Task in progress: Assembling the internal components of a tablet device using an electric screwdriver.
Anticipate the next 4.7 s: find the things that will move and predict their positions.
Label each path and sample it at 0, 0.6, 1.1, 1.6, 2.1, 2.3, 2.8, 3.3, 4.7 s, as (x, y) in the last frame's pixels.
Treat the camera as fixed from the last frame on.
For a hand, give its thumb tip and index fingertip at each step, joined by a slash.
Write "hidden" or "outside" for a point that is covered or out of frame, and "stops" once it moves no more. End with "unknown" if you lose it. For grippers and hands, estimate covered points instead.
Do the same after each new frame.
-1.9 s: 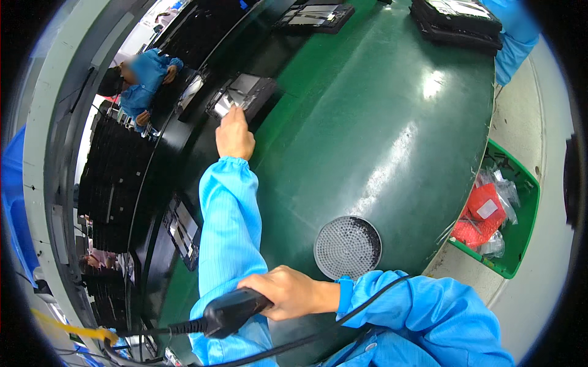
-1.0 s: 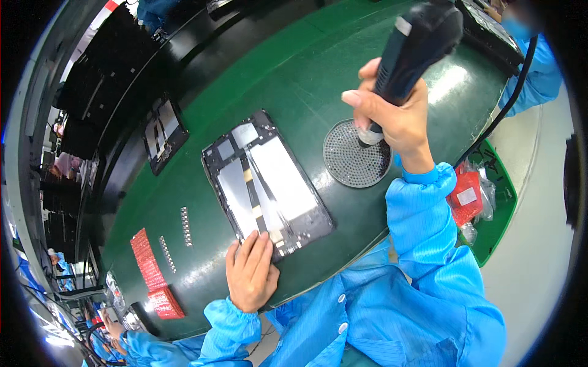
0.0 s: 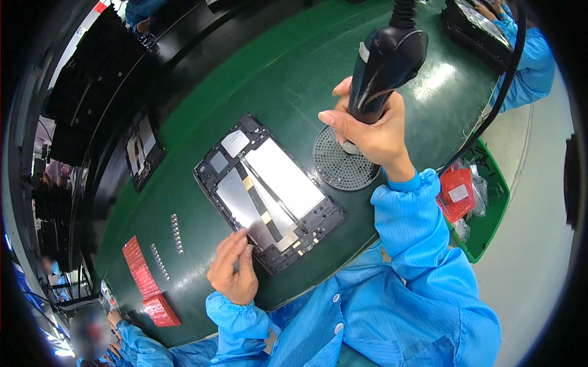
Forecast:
black electric screwdriver: (394, 82) (409, 85) (215, 126) (167, 148) (169, 151) (177, 156) (256, 107) (407, 93) (173, 131)
strip of small metal parts: (176, 233) (176, 233) (176, 233) (176, 233) (176, 233) (176, 233) (176, 233) (198, 236) (195, 244)
left hand: (247, 246)/(248, 240) (227, 239)/(225, 233) (226, 196)/(225, 193) (228, 195)/(225, 196) (230, 195)/(229, 196) (230, 194)/(229, 197) (195, 222)/(183, 220) (195, 256)/(183, 248) (205, 249)/(200, 250)

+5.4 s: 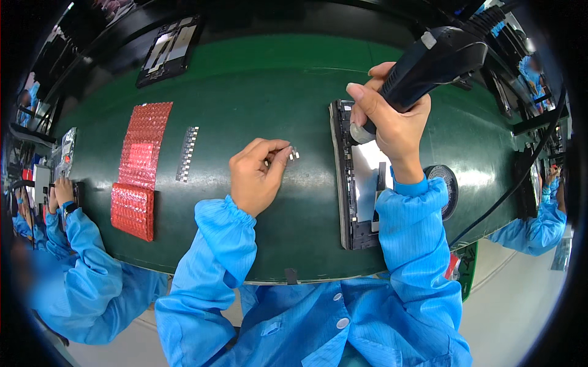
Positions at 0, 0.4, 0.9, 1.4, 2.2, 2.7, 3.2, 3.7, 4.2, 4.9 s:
black electric screwdriver: (421, 75) (417, 81) (428, 84) (475, 166) (409, 145) (413, 146) (450, 133) (508, 181) (497, 173) (506, 184)
open tablet chassis: (370, 174) (370, 174) (368, 173) (348, 81) (210, 39) stops
open tablet chassis: (489, 86) (489, 86) (489, 86) (489, 86) (489, 86) (461, 70) (416, 101) (370, 181) (373, 176) (373, 176)
left hand: (286, 150)/(285, 145) (275, 151)/(280, 141) (337, 209)/(341, 193) (355, 142)/(354, 117) (358, 77)/(353, 51) (403, 60)/(416, 40) (342, 123)/(369, 103) (337, 253)/(352, 234) (358, 233)/(371, 226) (329, 170)/(324, 165)
right hand: (351, 90)/(366, 76) (341, 99)/(357, 83) (362, 89)/(380, 76) (505, 189)/(462, 132) (423, 169)/(394, 154) (431, 176)/(391, 152) (462, 157)/(435, 126) (516, 196)/(490, 157) (509, 190)/(479, 151) (523, 214)/(494, 147)

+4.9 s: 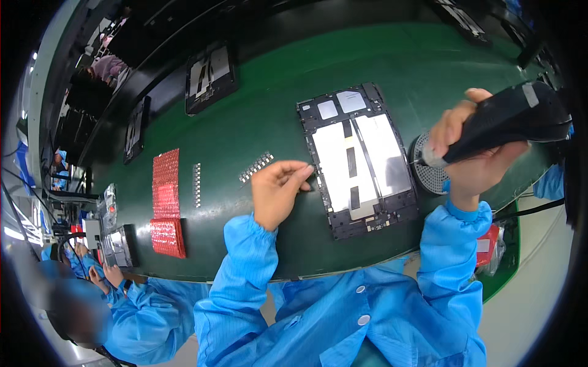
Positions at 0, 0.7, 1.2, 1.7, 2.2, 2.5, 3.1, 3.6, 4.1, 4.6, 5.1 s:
black electric screwdriver: (496, 124) (312, 70) (317, 74) (313, 81) (471, 82) (502, 132) (487, 131) (498, 108) (302, 59) (299, 69) (340, 54)
strip of small metal parts: (255, 167) (255, 167) (255, 167) (255, 167) (259, 169) (263, 166) (270, 173) (284, 172) (271, 164) (257, 158) (245, 151)
left hand: (307, 170)/(303, 166) (316, 146)/(309, 143) (317, 146)/(313, 146) (275, 140)/(277, 139) (250, 185)/(240, 176) (251, 182)/(246, 177) (251, 182)/(244, 182) (291, 167)/(286, 168) (255, 144)/(255, 138) (252, 152)/(258, 144) (273, 159)/(270, 145)
right hand: (533, 157)/(463, 84) (337, 68)/(280, 75) (345, 74)/(287, 77) (321, 107)/(281, 94) (516, 107)/(416, 43) (526, 154)/(472, 100) (504, 151)/(449, 113) (534, 143)/(443, 59) (322, 50)/(274, 69) (313, 71)/(274, 84) (368, 61)/(302, 57)

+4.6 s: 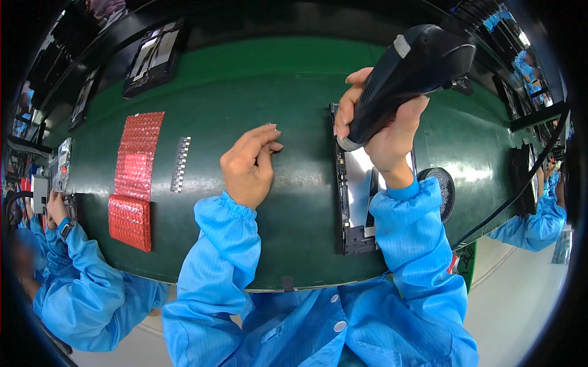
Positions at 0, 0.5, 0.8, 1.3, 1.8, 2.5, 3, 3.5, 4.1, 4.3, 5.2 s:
black electric screwdriver: (400, 83) (443, 93) (488, 167) (444, 162) (399, 170) (417, 142) (504, 181) (497, 180) (506, 192) (508, 191) (448, 116)
open tablet chassis: (367, 181) (367, 181) (379, 162) (281, 41) (204, 45) stops
open tablet chassis: (461, 84) (461, 84) (461, 84) (461, 84) (461, 84) (398, 84) (361, 183) (367, 185) stops
strip of small metal parts: (269, 147) (254, 136) stops
left hand: (264, 139)/(274, 132) (290, 154)/(294, 138) (363, 238)/(372, 214) (280, 66)/(277, 54) (415, 91)/(415, 64) (342, 103)/(367, 82) (333, 260)/(351, 239) (344, 234)/(359, 230) (312, 200)/(311, 194) (324, 189)/(323, 184) (343, 161)/(341, 155)
right hand: (429, 99)/(345, 78) (471, 118)/(394, 69) (509, 186)/(474, 130) (453, 166)/(416, 143) (394, 193)/(407, 154) (414, 166)/(418, 149) (473, 166)/(482, 159) (468, 167)/(478, 162) (474, 174)/(486, 166) (479, 174)/(493, 163) (364, 123)/(387, 95)

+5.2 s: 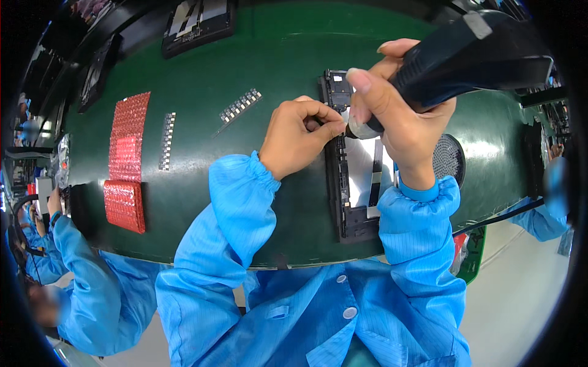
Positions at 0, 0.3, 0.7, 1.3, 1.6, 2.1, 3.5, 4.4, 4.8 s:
black electric screwdriver: (455, 69) (442, 71) (437, 73) (425, 66) (467, 81) (522, 169) (520, 153) (424, 37) (420, 47)
strip of small metal parts: (240, 106) (240, 106) (240, 106) (240, 106) (240, 106) (233, 111) (253, 125) (216, 110) (216, 110)
left hand: (339, 127)/(338, 122) (343, 127)/(336, 124) (341, 125)/(335, 124) (336, 126)/(333, 124) (326, 128)/(323, 126) (216, 128)/(209, 115) (234, 138)/(225, 131) (255, 127)/(250, 130) (235, 123)/(229, 121)
right hand: (353, 79)/(379, 46) (353, 77)/(377, 42) (350, 78)/(373, 45) (328, 87)/(350, 50) (385, 78)/(404, 49) (488, 148)/(502, 140) (474, 142)/(494, 109) (342, 55)/(362, 32) (327, 70)/(351, 37)

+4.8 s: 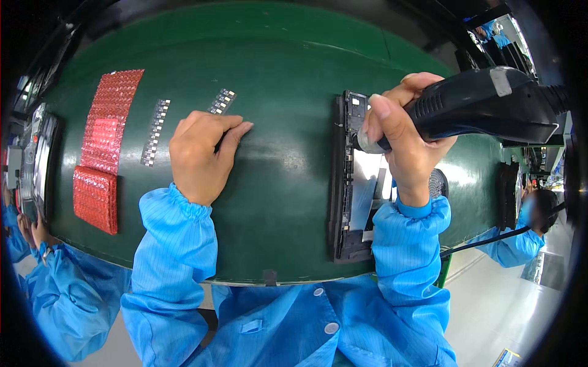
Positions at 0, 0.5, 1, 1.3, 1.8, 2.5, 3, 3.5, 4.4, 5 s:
black electric screwdriver: (464, 108) (461, 113) (457, 113) (462, 120) (516, 171) (500, 170) (480, 153) (478, 149) (499, 160) (509, 199)
open tablet chassis: (369, 177) (369, 177) (369, 177) (369, 177) (369, 177) (362, 67) outside stops
open tablet chassis: (478, 88) (478, 88) (478, 88) (478, 88) (478, 88) (478, 88) (478, 88) (475, 84) (401, 147) (379, 191)
left hand: (240, 125)/(236, 123) (237, 140)/(251, 129) (234, 137)/(255, 125) (236, 141)/(255, 126) (249, 128)/(259, 115) (345, 126)/(358, 101) (378, 50)/(379, 30) (443, 80)/(455, 74) (303, 208)/(337, 180) (322, 136)/(314, 92)
right hand: (373, 100)/(402, 75) (381, 104)/(410, 66) (385, 101)/(408, 68) (391, 105)/(420, 78) (512, 155)/(513, 135) (488, 151)/(488, 158) (477, 157)/(489, 158) (469, 153)/(485, 152) (488, 153)/(494, 158) (492, 180)/(493, 178)

